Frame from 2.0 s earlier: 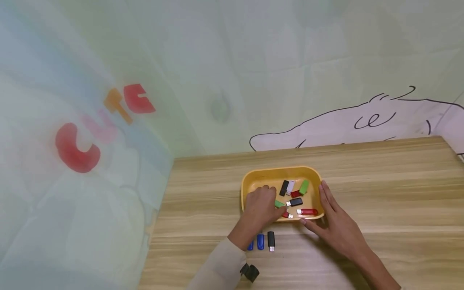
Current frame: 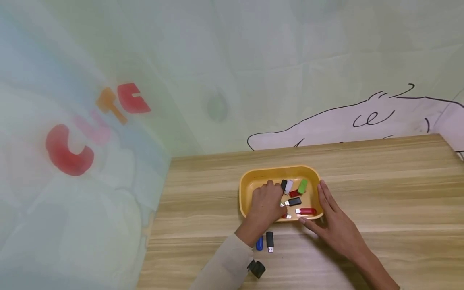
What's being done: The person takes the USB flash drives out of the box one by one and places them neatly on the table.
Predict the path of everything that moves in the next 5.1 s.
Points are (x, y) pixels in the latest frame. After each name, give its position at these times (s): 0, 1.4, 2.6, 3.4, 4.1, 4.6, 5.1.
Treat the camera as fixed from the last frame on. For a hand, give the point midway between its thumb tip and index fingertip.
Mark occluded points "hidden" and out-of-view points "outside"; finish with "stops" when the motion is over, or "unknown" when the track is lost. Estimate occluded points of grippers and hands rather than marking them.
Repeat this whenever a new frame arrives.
green USB flash drive: hidden (273, 198) (277, 210) (279, 223) (281, 236) (281, 241) (281, 241)
left hand: (273, 201) (266, 197) (271, 208) (275, 222) (277, 235) (277, 241) (275, 243)

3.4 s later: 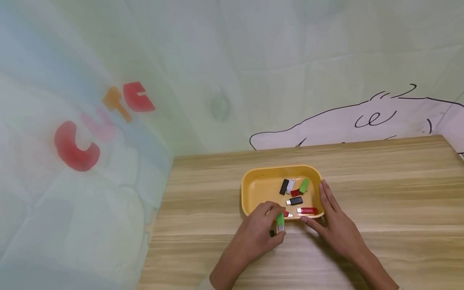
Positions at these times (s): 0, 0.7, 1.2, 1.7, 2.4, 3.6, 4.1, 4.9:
green USB flash drive: (281, 221) (282, 234) (283, 239) stops
left hand: (276, 220) (278, 233) (278, 239) (277, 241) (276, 242) (275, 242) (276, 240) (271, 222)

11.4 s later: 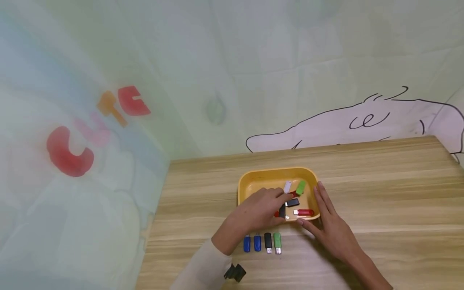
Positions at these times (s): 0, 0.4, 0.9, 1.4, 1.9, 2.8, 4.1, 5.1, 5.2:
black USB flash drive: (282, 210) (284, 217) (289, 231) (292, 241) (291, 245) (291, 248) (291, 247) (290, 243) (290, 243)
left hand: (280, 209) (283, 214) (286, 228) (289, 236) (287, 241) (283, 247) (285, 246) (276, 203) (276, 202)

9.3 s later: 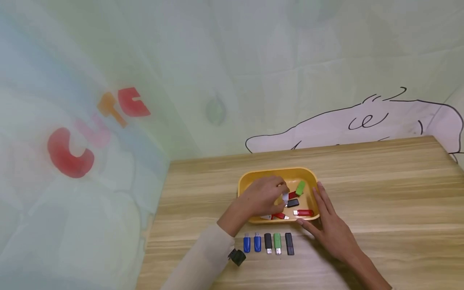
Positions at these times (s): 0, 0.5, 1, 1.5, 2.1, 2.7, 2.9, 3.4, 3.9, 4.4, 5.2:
white USB flash drive: (285, 197) (287, 202) (289, 208) (293, 215) (298, 227) (301, 237) (301, 241) (301, 241) (302, 248) stops
left hand: (277, 197) (279, 201) (282, 207) (285, 214) (289, 225) (293, 234) (295, 236) (294, 238) (293, 247) stops

